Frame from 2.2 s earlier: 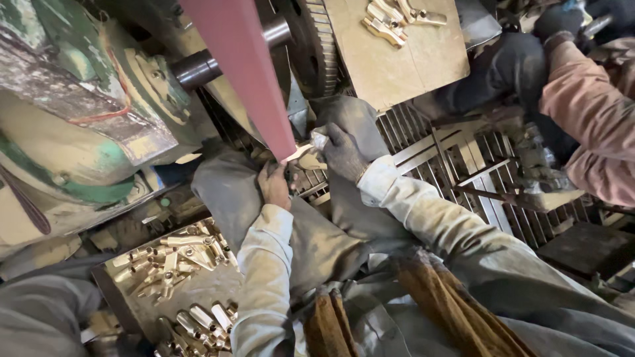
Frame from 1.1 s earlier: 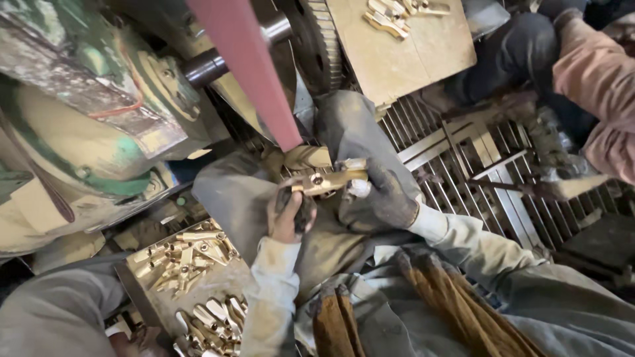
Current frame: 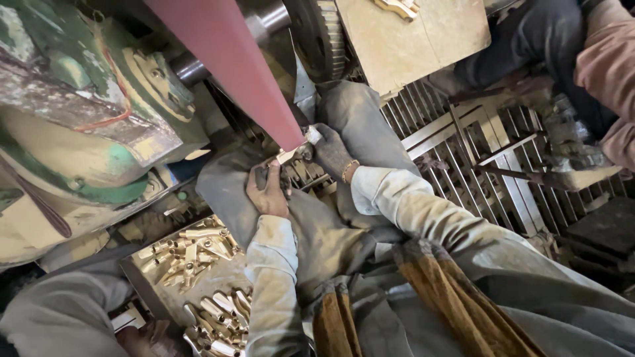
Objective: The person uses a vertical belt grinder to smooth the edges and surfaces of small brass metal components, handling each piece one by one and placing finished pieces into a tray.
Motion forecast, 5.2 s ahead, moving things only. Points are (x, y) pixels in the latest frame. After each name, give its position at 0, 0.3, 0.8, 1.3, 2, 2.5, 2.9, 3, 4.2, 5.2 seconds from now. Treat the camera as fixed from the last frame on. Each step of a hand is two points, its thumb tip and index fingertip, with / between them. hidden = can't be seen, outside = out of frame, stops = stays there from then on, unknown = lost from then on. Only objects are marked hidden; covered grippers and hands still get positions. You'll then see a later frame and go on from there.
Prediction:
brass lever handle: (292, 154) (292, 152) (290, 154) (287, 157) (331, 220) (305, 185) (288, 151) (289, 153) (314, 209) (295, 141)
left hand: (274, 162)/(274, 160) (278, 161)/(274, 166) (281, 161)/(274, 164) (287, 164)/(278, 167) (293, 237)/(290, 218) (282, 206)/(273, 199) (272, 163)/(264, 164) (278, 163)/(268, 164) (294, 232)/(278, 209) (270, 154)/(272, 151)
right hand: (307, 132)/(302, 131) (303, 130)/(298, 132) (298, 130)/(290, 131) (297, 137)/(288, 138) (375, 217)/(362, 195) (328, 168)/(317, 162) (301, 130)/(293, 140) (301, 133)/(295, 140) (333, 221)/(320, 193) (311, 127)/(303, 127)

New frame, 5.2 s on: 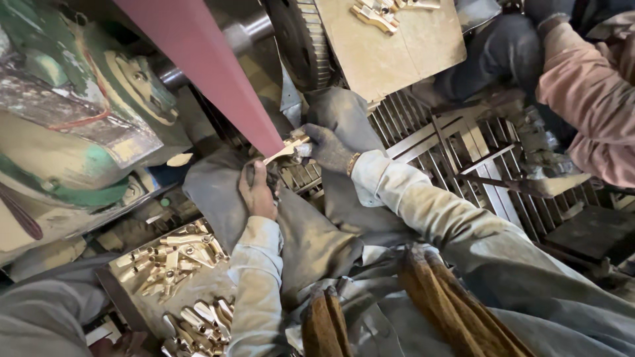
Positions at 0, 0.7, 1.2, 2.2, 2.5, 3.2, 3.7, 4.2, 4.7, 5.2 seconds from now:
brass lever handle: (285, 151) (292, 150) (301, 174) (267, 161) (272, 161) (273, 163) (294, 195) (382, 97) (399, 35) (399, 42)
left hand: (260, 163)/(263, 161) (265, 152)/(274, 154) (272, 173)/(290, 172) (251, 170)/(247, 167) (261, 170)/(253, 170) (274, 165)/(261, 167) (291, 216)/(274, 208) (234, 237)/(224, 231) (189, 306)/(188, 299) (210, 326)/(223, 315)
right hand: (301, 138)/(293, 137) (297, 151)/(298, 137) (313, 184)/(316, 161) (283, 153)/(276, 152) (282, 155)/(275, 158) (279, 160)/(269, 161) (310, 184)/(294, 180) (392, 98)/(392, 87) (399, 33)/(407, 28) (394, 115)/(398, 111)

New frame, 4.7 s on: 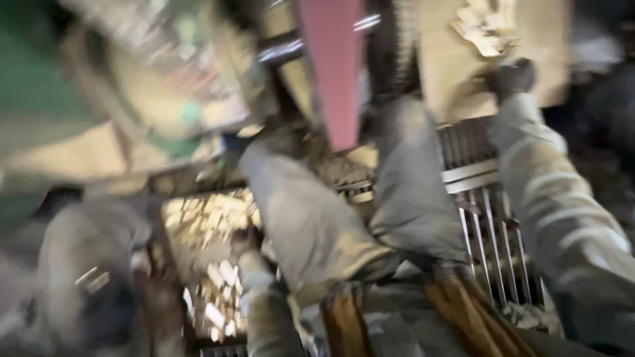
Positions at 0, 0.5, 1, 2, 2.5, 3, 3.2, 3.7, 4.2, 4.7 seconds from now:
brass lever handle: hidden (247, 232) (303, 257) (351, 170) (347, 159) (345, 152) (341, 150) (344, 163) (345, 159) (350, 158)
left hand: (213, 261)/(213, 253) (223, 281)/(237, 276) (289, 283)/(277, 270) (330, 181)/(328, 171) (331, 162)/(331, 152) (331, 153)/(332, 147) (328, 153)/(328, 146) (330, 164)/(329, 159) (326, 167)/(322, 158) (331, 164)/(330, 156)
right hand: (499, 58)/(510, 55) (465, 145)/(473, 143) (330, 265)/(319, 231) (372, 177)/(369, 167) (365, 160)/(363, 148) (368, 153)/(361, 146) (364, 155)/(359, 141) (359, 160)/(357, 150) (367, 163)/(359, 149) (366, 165)/(363, 153)

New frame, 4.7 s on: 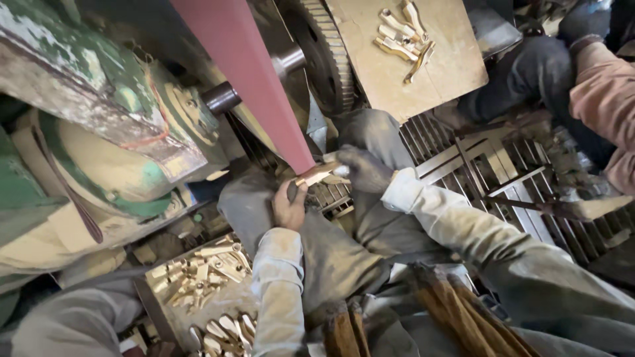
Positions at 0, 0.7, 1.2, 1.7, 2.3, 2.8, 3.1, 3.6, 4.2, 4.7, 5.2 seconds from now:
brass lever handle: (319, 173) (331, 203) (327, 180) (318, 162) (317, 162) (327, 188) (343, 203) (317, 166) (321, 160) (325, 161) (336, 188)
left hand: (304, 183)/(301, 176) (312, 209)/(307, 205) (313, 199)/(313, 194) (306, 175)/(303, 167) (307, 173)/(306, 167) (312, 204)/(303, 194) (321, 222)/(313, 209) (303, 177)/(305, 171) (304, 169)/(307, 164) (310, 168)/(315, 165) (308, 196)/(312, 191)
right hand: (334, 173)/(328, 163) (353, 172)/(343, 156) (348, 174)/(333, 165) (329, 155)/(321, 151) (328, 155)/(322, 153) (354, 181)/(338, 175) (367, 198)/(354, 184) (333, 150)/(329, 147) (335, 149)/(333, 144) (332, 155)/(333, 144) (356, 190)/(351, 173)

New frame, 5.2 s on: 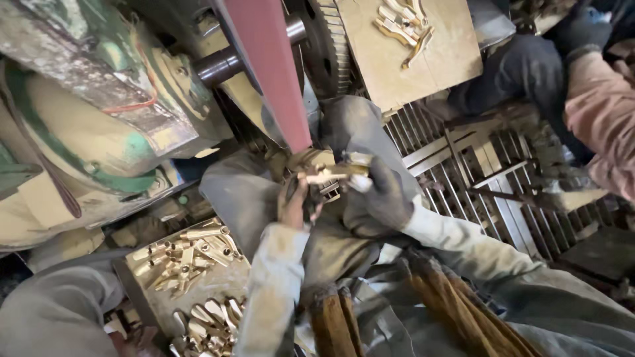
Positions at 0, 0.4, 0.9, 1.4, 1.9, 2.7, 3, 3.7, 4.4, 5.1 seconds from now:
brass lever handle: (332, 174) (309, 177) (300, 155) (304, 152) (305, 161) (331, 198) (320, 187) (304, 149) (311, 148) (298, 200)
left hand: (302, 181)/(307, 176) (287, 195)/(281, 184) (281, 167)/(281, 163) (292, 163)/(289, 162) (304, 169)/(295, 170) (304, 211)/(301, 198) (301, 198)/(292, 185) (277, 160)/(283, 162) (281, 153)/(290, 153) (284, 216)/(275, 200)
right hand: (353, 176)/(349, 158) (332, 171)/(327, 156) (313, 139)/(311, 135) (304, 143)/(299, 139) (300, 150)/(294, 149) (338, 202)/(327, 185) (334, 191)/(322, 172) (314, 151)/(308, 142) (313, 150)/(316, 139) (320, 200)/(311, 179)

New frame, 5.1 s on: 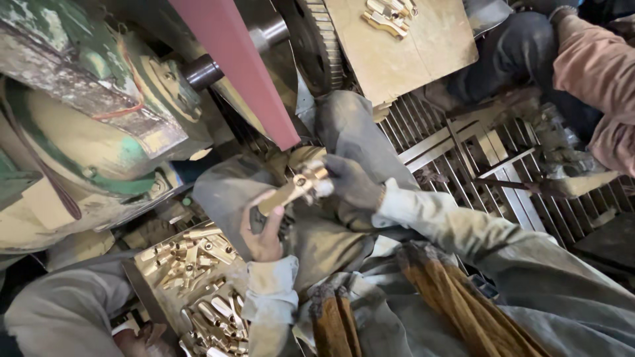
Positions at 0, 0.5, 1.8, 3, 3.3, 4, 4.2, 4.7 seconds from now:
brass lever handle: (292, 190) (277, 155) (285, 153) outside (370, 35) stops
left hand: (280, 207)/(270, 192) (258, 160)/(259, 159) (289, 152)/(277, 155) (233, 256)/(234, 262) (234, 239)/(237, 244) (207, 247)/(215, 259) (216, 247)/(221, 256) (243, 273)/(248, 269)
right hand: (315, 190)/(306, 170) (293, 151)/(286, 149) (291, 151)/(283, 154) (388, 23)/(381, 19) (376, 70)/(375, 59) (367, 105)/(365, 101) (370, 106)/(365, 101) (360, 124)/(359, 118)

